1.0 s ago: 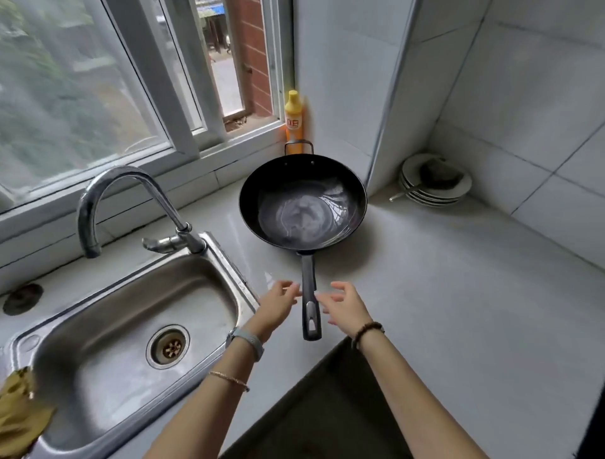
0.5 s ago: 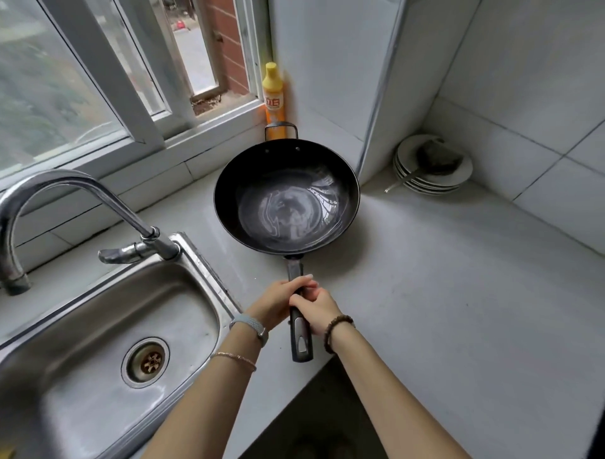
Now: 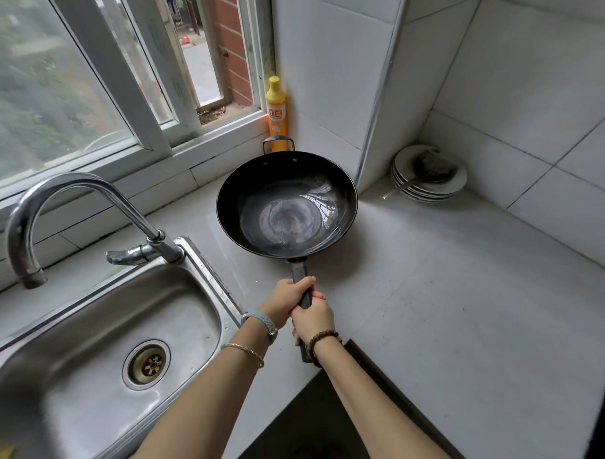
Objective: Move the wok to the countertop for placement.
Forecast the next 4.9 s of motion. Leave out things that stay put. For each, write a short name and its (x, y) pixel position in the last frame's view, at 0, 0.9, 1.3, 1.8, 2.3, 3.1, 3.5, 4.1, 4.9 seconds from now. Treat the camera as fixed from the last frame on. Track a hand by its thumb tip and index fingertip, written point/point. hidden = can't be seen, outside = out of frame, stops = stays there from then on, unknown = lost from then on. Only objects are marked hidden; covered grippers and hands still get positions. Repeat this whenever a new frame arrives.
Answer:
black wok with long handle: (287, 205) (329, 223) (474, 329) outside hidden hidden hidden hidden hidden
left hand: (315, 280)/(317, 292) (363, 359)/(364, 376) outside outside outside unknown
right hand: (296, 305)/(297, 302) (326, 394)/(328, 385) outside outside outside unknown

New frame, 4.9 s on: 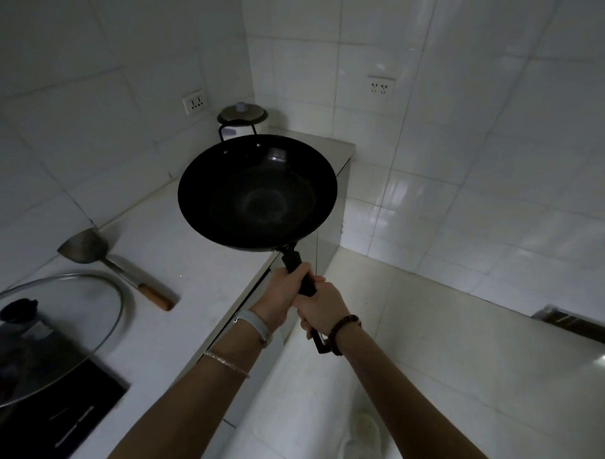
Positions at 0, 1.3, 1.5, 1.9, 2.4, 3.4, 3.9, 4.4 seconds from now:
black wok with long handle: (257, 193) (180, 181) (172, 181) (167, 184) (171, 187) (175, 193) (173, 200) (171, 205)
left hand: (313, 268)/(315, 275) (235, 211)/(238, 216) (226, 209)/(230, 215) (220, 208)/(224, 214) (225, 210)/(229, 211) (240, 198)/(245, 203) (240, 177)/(243, 177) (238, 168)/(237, 175)
right hand: (296, 301)/(295, 294) (237, 223)/(234, 223) (229, 220)/(226, 222) (223, 219)/(220, 220) (229, 221)/(226, 224) (249, 202)/(251, 196) (247, 178)/(244, 172) (244, 174)/(238, 166)

